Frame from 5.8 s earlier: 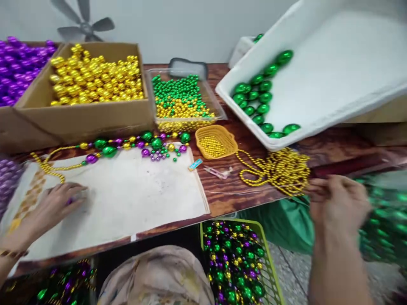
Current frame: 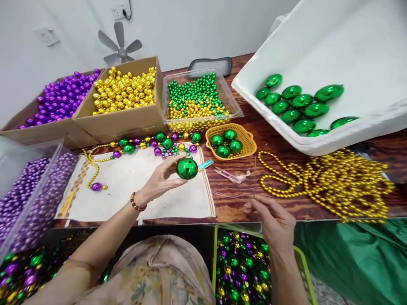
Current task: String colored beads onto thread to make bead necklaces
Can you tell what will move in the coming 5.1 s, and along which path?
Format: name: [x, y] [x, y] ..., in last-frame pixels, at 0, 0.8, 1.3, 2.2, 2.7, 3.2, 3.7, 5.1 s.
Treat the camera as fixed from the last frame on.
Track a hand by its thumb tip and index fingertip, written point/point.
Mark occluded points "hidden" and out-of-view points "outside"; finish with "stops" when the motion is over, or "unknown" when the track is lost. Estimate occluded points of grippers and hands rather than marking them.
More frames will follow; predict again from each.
long beading needle with thread: [234, 198] [165, 180] [172, 178] [156, 198] [156, 200] [152, 205] [146, 200] [147, 174]
large green bead: [187, 169] [148, 195] [146, 191] [124, 174] [130, 185] [125, 190] [121, 185] [142, 189]
left hand: [187, 182]/[188, 157] [149, 198]/[149, 185] [149, 200]/[144, 183] [117, 177]/[123, 163] [125, 192]/[129, 172] [120, 198]/[125, 176] [118, 189]/[123, 174] [139, 190]/[143, 177]
right hand: [251, 199]/[251, 197] [161, 190]/[163, 192] [164, 199]/[167, 198] [160, 218]/[157, 215] [156, 212]/[154, 211] [152, 211]/[150, 214] [147, 210]/[146, 208] [149, 203]/[148, 204]

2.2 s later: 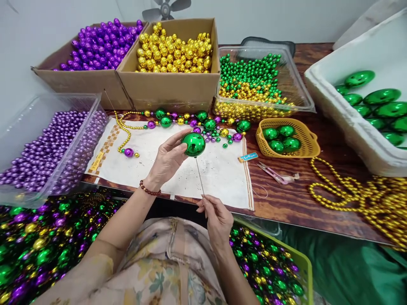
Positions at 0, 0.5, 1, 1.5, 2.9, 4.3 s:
long beading needle with thread: [200, 179] [203, 181] [201, 184] [192, 178] [198, 151] [205, 160]
large green bead: [194, 144] [204, 156] [198, 157] [188, 151] [200, 162] [212, 176]
left hand: [188, 144]/[191, 131] [197, 164]/[200, 142] [192, 169]/[196, 146] [188, 158]/[187, 144] [199, 166]/[200, 153] [199, 139]/[203, 138]
right hand: [205, 199]/[201, 196] [204, 193]/[200, 192] [202, 191]/[197, 193] [194, 189]/[190, 186] [199, 182]/[196, 182] [216, 191]/[215, 196]

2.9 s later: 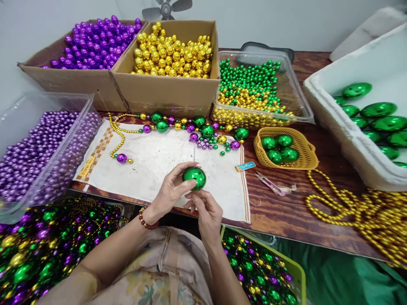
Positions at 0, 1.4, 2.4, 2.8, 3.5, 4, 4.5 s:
long beading needle with thread: [194, 161] [201, 169] [241, 180] [262, 185] hidden hidden hidden
large green bead: [195, 178] [207, 189] [202, 177] [204, 198] hidden hidden [135, 157]
left hand: [194, 179]/[195, 165] [195, 149]/[199, 147] [214, 161]/[214, 165] [224, 192]/[222, 197] [144, 155]/[145, 156] [147, 161]/[146, 161] [179, 156]/[178, 153]
right hand: [194, 195]/[190, 194] [211, 204]/[210, 209] [212, 189]/[208, 187] [252, 181]/[249, 184] unknown

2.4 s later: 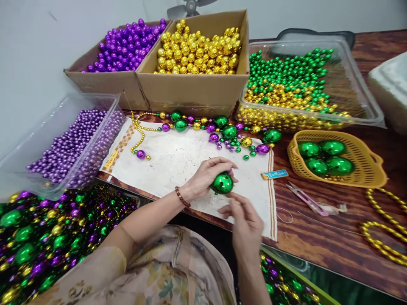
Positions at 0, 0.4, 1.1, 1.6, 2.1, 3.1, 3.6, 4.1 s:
long beading needle with thread: [270, 190] [298, 200] hidden hidden hidden hidden hidden [246, 185]
large green bead: [222, 182] [222, 205] hidden hidden [153, 154] stops
left hand: [237, 166]/[236, 169] [246, 201]/[243, 206] [161, 153]/[163, 154] [164, 159]/[163, 159] [197, 157]/[196, 154] [202, 74]/[206, 66] [208, 80]/[205, 81] [210, 65]/[204, 67]
right hand: [232, 196]/[227, 193] [284, 193]/[280, 196] unknown

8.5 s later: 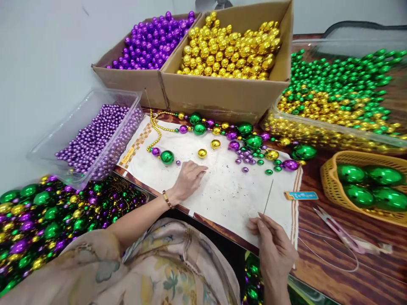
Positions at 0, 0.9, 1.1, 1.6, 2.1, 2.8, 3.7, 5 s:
long beading needle with thread: [268, 197] [216, 189] [217, 192] [220, 192] [224, 198] [227, 196] [218, 194] [221, 193]
medium gold bead: [202, 153] [202, 153] [202, 153] [202, 153] [205, 153] [221, 170] [220, 165] [225, 175]
left hand: [204, 170]/[208, 168] [148, 158]/[150, 150] [151, 161]/[155, 152] [176, 176]/[182, 166] [208, 156]/[205, 149] [222, 177]/[224, 164] [221, 168]/[220, 158] [226, 180]/[224, 165]
right hand: [258, 219]/[259, 214] [214, 214]/[216, 209] [215, 214]/[216, 211] [219, 217]/[218, 212] [225, 219]/[221, 215] [228, 223]/[224, 218] [220, 220]/[215, 216] [222, 207]/[218, 204]

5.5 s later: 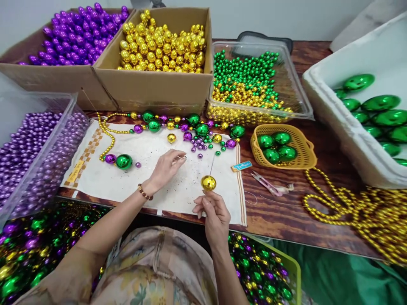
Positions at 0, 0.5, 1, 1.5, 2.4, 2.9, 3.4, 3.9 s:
long beading needle with thread: [212, 167] [225, 176] [218, 176] [223, 179] [200, 176] [204, 192] [206, 171] [204, 171]
medium gold bead: [209, 182] [221, 194] [216, 193] [220, 197] [204, 193] [204, 182] [208, 192] [207, 194]
small green bead: hidden hidden [220, 153] [213, 153] [197, 152] [206, 172] [207, 182] [206, 184]
medium purple bead: [188, 136] [188, 136] [188, 136] [188, 136] [188, 136] [188, 136] [190, 142] [193, 151]
left hand: [186, 160]/[189, 157] [200, 157]/[202, 157] [205, 158]/[208, 156] [220, 155]/[221, 155] [197, 148]/[199, 150] [209, 172]/[208, 171] [192, 136]/[189, 131] [195, 158]/[194, 144]
right hand: [204, 198]/[204, 194] [218, 205]/[215, 205] [215, 206]/[213, 206] [219, 209]/[215, 209] [209, 207]/[204, 206] [204, 198]/[202, 195] [209, 202]/[206, 203] [208, 204]/[205, 205]

